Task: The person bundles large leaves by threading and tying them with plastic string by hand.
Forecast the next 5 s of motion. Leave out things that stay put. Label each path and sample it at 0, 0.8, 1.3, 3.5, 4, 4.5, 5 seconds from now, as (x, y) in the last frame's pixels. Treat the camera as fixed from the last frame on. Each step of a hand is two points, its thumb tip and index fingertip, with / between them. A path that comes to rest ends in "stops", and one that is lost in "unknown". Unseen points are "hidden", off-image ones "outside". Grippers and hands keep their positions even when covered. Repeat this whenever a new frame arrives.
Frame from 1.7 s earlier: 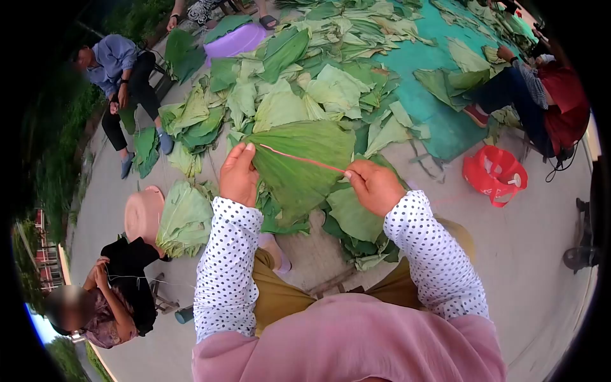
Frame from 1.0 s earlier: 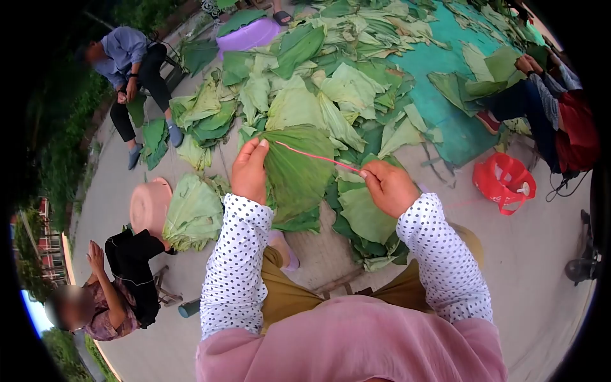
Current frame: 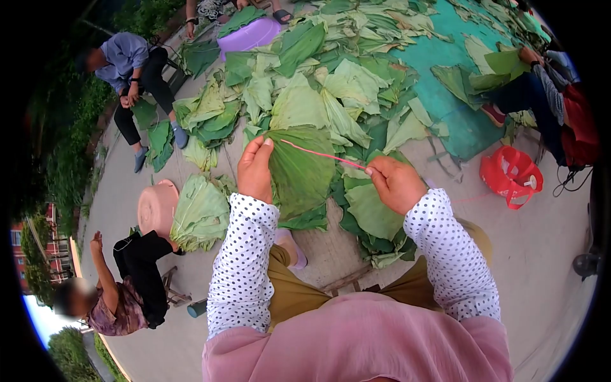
pink plastic string with threading needle: (324, 155) (318, 163) (324, 166) hidden (344, 174) (314, 165) (315, 165)
broad light green folded leaf: (300, 167) (338, 202) (357, 192) (374, 204) stops
green folded leaf with pale underside: hidden hidden hidden hidden (321, 163) (271, 145) (301, 184)
left hand: (267, 142)/(269, 136) (340, 175)/(340, 165) (337, 175)/(350, 165) (310, 158)/(305, 155) (298, 145)/(297, 141) (237, 136)/(234, 126) (262, 148)/(264, 138)
right hand: (371, 172)/(375, 172) (361, 178)/(366, 177) (375, 178)/(367, 166) (376, 184)/(381, 182) (370, 180)/(373, 177) (345, 186)/(353, 188) (354, 179)/(365, 185)

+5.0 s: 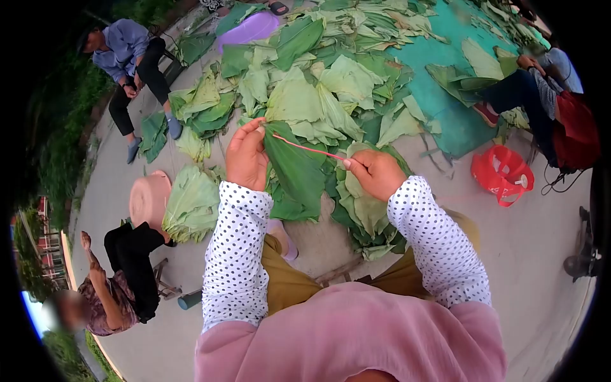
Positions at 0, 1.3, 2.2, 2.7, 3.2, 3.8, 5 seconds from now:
pink plastic string with threading needle: (310, 149) (310, 144) (372, 130) (340, 144) (307, 160) (325, 165) (330, 164)
green folded leaf with pale underside: (296, 167) (300, 160) (367, 139) (392, 179) (350, 174) (367, 185) (371, 205)
left hand: (259, 131)/(262, 121) (278, 129)/(270, 123) (329, 112)/(330, 102) (379, 143)/(372, 135) (338, 162)/(344, 160) (315, 153)/(326, 156) (344, 210)/(350, 200)
right hand: (347, 163)/(357, 170) (347, 162)/(362, 172) (387, 153)/(395, 162) (376, 151)/(383, 154) (354, 169)/(352, 157) (394, 179)/(385, 172) (365, 180)/(360, 175)

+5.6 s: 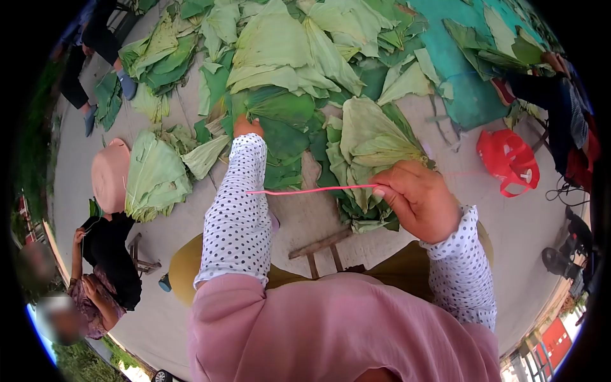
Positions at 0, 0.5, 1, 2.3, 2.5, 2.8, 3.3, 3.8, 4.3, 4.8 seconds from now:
pink plastic string with threading needle: (313, 190) (321, 218) (353, 198) (340, 174) (354, 148) (350, 163) (334, 205) (346, 201) (321, 163) (407, 173)
large dark green folded leaf: (282, 107) (267, 104) (235, 74) (379, 189) (387, 204) (355, 204) (353, 238) (368, 172) (381, 193) (381, 193)
dark green folded leaf: (282, 138) (267, 136) (254, 199) (349, 257) (357, 269) (245, 268) (316, 279) (300, 263) (306, 263) (367, 272)
left hand: (254, 119)/(238, 114) (233, 99)/(227, 97) (176, 177)/(170, 130) (344, 220)/(369, 186) (313, 227)/(349, 200) (228, 203)/(229, 156) (332, 210)/(339, 193) (317, 203)/(323, 188) (318, 192)/(325, 179) (405, 184)/(403, 168)
right hand: (379, 198)/(380, 191) (402, 219)/(403, 212) (427, 229)/(427, 217) (405, 201)/(409, 197) (415, 190)/(414, 184) (420, 194)/(419, 186) (395, 222)/(398, 186) (422, 163)/(412, 153) (393, 185)/(385, 166) (432, 207)/(426, 169)

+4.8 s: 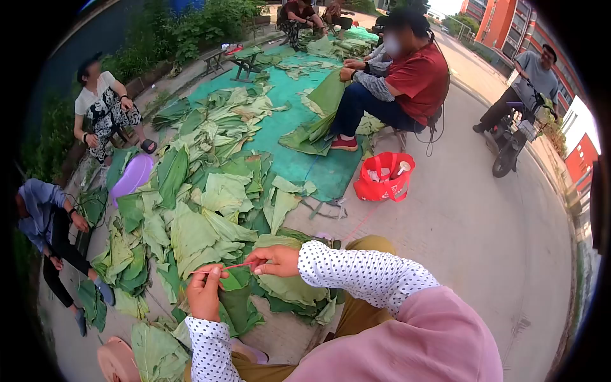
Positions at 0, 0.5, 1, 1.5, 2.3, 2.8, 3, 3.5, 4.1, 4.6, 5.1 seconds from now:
pink plastic string with threading needle: (227, 267) (195, 273) (215, 279) (213, 274) (216, 270) (207, 280) (211, 288) (233, 281) (235, 290) (212, 285) (222, 299)
dark green folded leaf: (235, 304) (200, 294) (210, 296) (207, 286) (211, 284) (245, 291) (246, 284) (259, 268) (284, 279) stops
left hand: (215, 268)/(218, 266) (169, 288)/(158, 277) (174, 279)/(169, 273) (176, 272)/(175, 270) (187, 270)/(187, 265) (225, 271)/(228, 265) (219, 277)/(230, 269) (220, 283)/(233, 277) (214, 291)/(228, 286) (190, 303)/(190, 303) (207, 297)/(201, 297)
right hand: (258, 272)/(249, 262) (235, 266)/(240, 265) (245, 274)/(250, 274) (241, 273)/(244, 272) (244, 265)/(249, 265) (236, 273)/(227, 256) (237, 277)/(225, 263) (262, 266)/(253, 262) (286, 262)/(277, 252) (243, 280)/(243, 280) (247, 284)/(245, 282)

